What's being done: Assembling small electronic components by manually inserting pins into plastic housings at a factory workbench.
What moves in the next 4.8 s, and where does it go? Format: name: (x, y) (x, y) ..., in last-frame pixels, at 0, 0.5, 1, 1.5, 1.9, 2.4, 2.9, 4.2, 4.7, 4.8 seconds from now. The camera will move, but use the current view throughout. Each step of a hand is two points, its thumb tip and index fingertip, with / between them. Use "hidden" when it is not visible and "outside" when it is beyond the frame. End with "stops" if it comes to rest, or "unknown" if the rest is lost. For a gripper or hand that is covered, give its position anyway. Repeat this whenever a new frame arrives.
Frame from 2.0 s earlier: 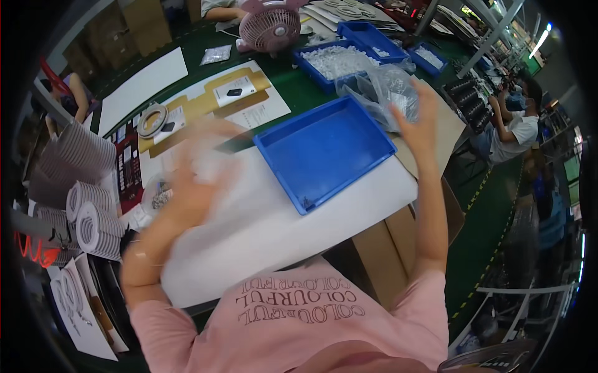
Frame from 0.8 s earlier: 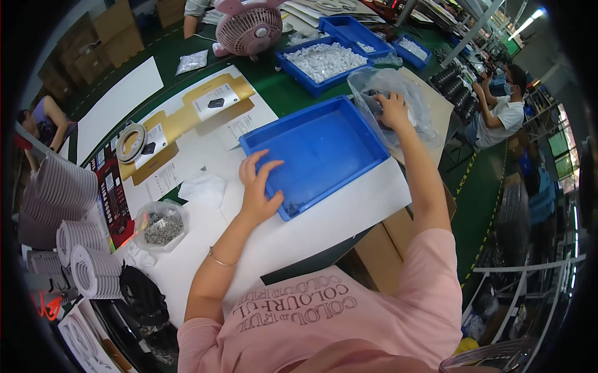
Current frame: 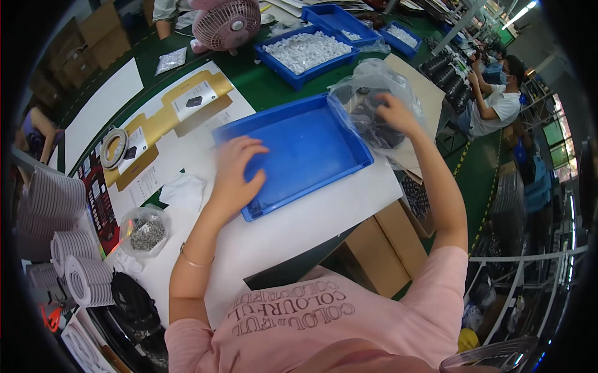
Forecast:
large clear plastic bag: (376, 104) (377, 105) (380, 105) (382, 105) (385, 105) stops
labelled bag of dark parts: (372, 115) (377, 111) (375, 120) (372, 115) (388, 114) (401, 115) (383, 130) (270, 142) (264, 153) (263, 156)
left hand: (254, 174)/(259, 153) (348, 121)/(344, 100) (334, 115)/(336, 91) (336, 117)/(330, 81) (338, 114)/(332, 72) (349, 126)/(350, 79) (341, 101)/(343, 118) (185, 149)/(215, 113) (181, 146)/(210, 122) (184, 144)/(209, 122)
right hand: (380, 110)/(377, 96) (393, 82)/(387, 61) (369, 116)/(366, 100) (369, 126)/(361, 116) (403, 113)/(399, 111) (433, 109)/(426, 96) (435, 146)/(436, 143) (299, 237)/(291, 238) (313, 211)/(305, 181) (310, 202)/(307, 179)

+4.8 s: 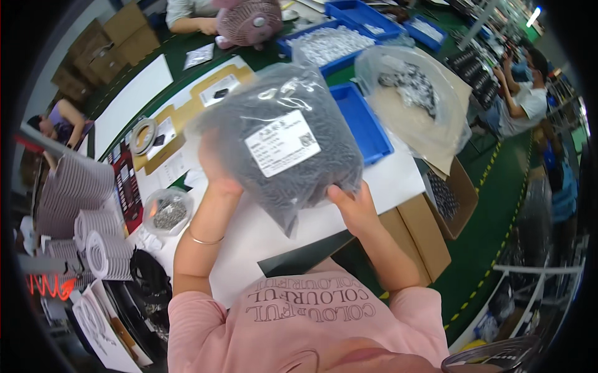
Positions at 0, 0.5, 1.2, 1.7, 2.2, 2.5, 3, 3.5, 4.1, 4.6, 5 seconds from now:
labelled bag of dark parts: (282, 142) (274, 165) (246, 219) (272, 222) (273, 209) (283, 185) (294, 166) (265, 177) (280, 198) (210, 179) (193, 191)
left hand: (207, 130)/(232, 110) (199, 152)/(224, 128) (186, 227)/(197, 195) (238, 241)/(234, 203) (239, 210)/(224, 178) (288, 192)/(289, 160) (311, 181)/(312, 151) (267, 171)/(252, 147) (268, 232)/(231, 184) (177, 185)/(181, 172) (164, 198)/(163, 187)
right hand: (327, 189)/(327, 167) (317, 216)/(314, 195) (302, 251)/(293, 232) (323, 229)/(319, 206) (302, 251)/(298, 182) (287, 227)/(299, 181) (286, 189)/(297, 165) (292, 221)/(297, 181) (300, 226)/(307, 196) (280, 205)/(270, 157) (258, 197)/(247, 163)

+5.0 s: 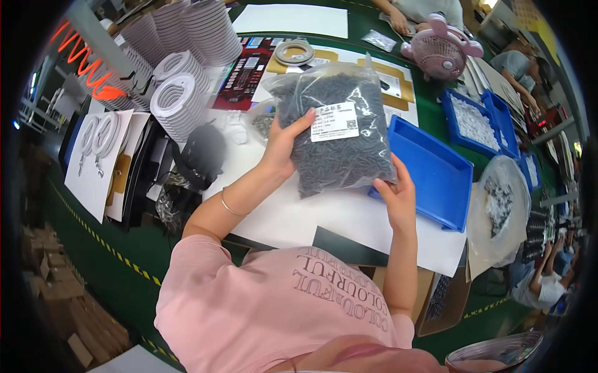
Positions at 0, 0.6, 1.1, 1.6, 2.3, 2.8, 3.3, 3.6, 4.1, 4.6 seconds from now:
labelled bag of dark parts: (335, 131) (327, 129) (325, 134) (330, 147) (361, 198) (352, 192) (368, 201) (370, 183) (372, 198) (362, 164)
left hand: (313, 112)/(310, 104) (305, 116)/(296, 104) (300, 112)/(302, 110) (298, 140)/(293, 123) (324, 204)/(333, 140) (301, 152)/(304, 142) (371, 168)/(390, 164) (390, 146)/(388, 137) (422, 164)/(427, 157) (399, 135)/(404, 125)
right hand: (375, 181)/(386, 152) (368, 180)/(380, 153) (363, 189)/(376, 156) (361, 217)/(375, 187) (363, 238)/(404, 193) (381, 201)/(383, 191) (389, 166)/(392, 165) (375, 180)/(393, 172) (362, 198)/(382, 194) (361, 202)/(382, 198)

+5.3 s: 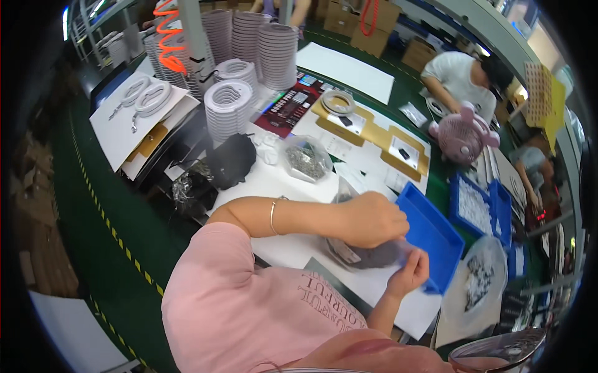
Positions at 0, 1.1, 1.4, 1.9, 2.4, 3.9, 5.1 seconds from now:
nail clipper with keys: hidden hidden hidden hidden hidden (564, 219) (358, 325)
left hand: (396, 240)/(392, 232) (394, 254)/(387, 247) (393, 245)/(386, 239) (385, 243)/(382, 236) (388, 260)/(382, 245) (402, 236)/(403, 228) (338, 318)/(348, 313)
right hand: (416, 250)/(406, 254) (398, 258)/(398, 261) (393, 250)/(393, 250) (381, 248)/(381, 240) (389, 264)/(387, 255) (558, 208)/(559, 193) (338, 319)/(360, 320)

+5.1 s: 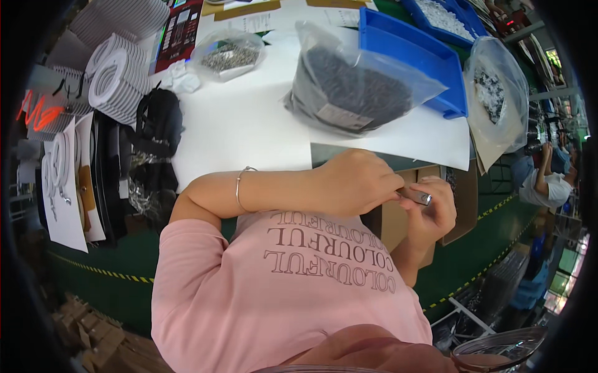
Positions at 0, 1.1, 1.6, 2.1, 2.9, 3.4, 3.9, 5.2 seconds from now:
nail clipper with keys: (415, 196) (401, 209) (394, 174) (403, 191) (413, 158) (409, 140) (427, 142) (402, 152)
left hand: (388, 200)/(395, 187) (368, 205)/(370, 193) (379, 186)/(386, 173) (387, 185)/(393, 177) (395, 148)/(424, 131) (396, 140)/(422, 126) (412, 136)/(444, 100) outside
right hand: (389, 202)/(414, 188) (393, 209)/(404, 202) (415, 183)/(418, 184) (430, 192)/(438, 193) (424, 184)/(432, 186) (421, 151)/(407, 149) (434, 166)/(425, 134) (401, 164)/(400, 152)

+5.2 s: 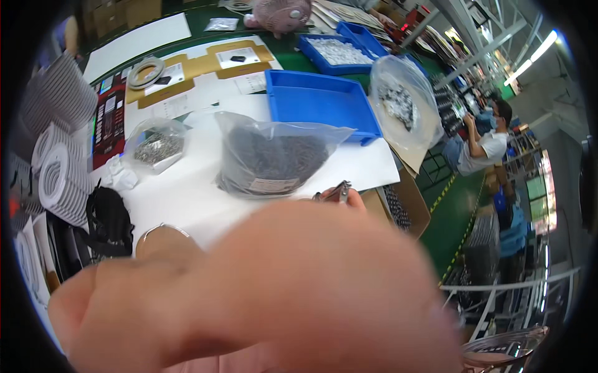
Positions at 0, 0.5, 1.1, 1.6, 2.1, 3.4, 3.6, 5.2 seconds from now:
labelled bag of dark parts: (274, 157) (274, 157) (276, 168) (280, 170) (281, 169) (279, 162) stops
nail clipper with keys: (335, 193) (331, 187) (335, 151) (332, 146) (333, 147) (350, 114) (331, 81) hidden
right hand: (337, 203)/(333, 194) (339, 191)/(338, 175) (339, 154)/(339, 137) (334, 149)/(333, 133) (334, 149)/(334, 135) (368, 115)/(377, 83) (363, 75)/(377, 49) unknown

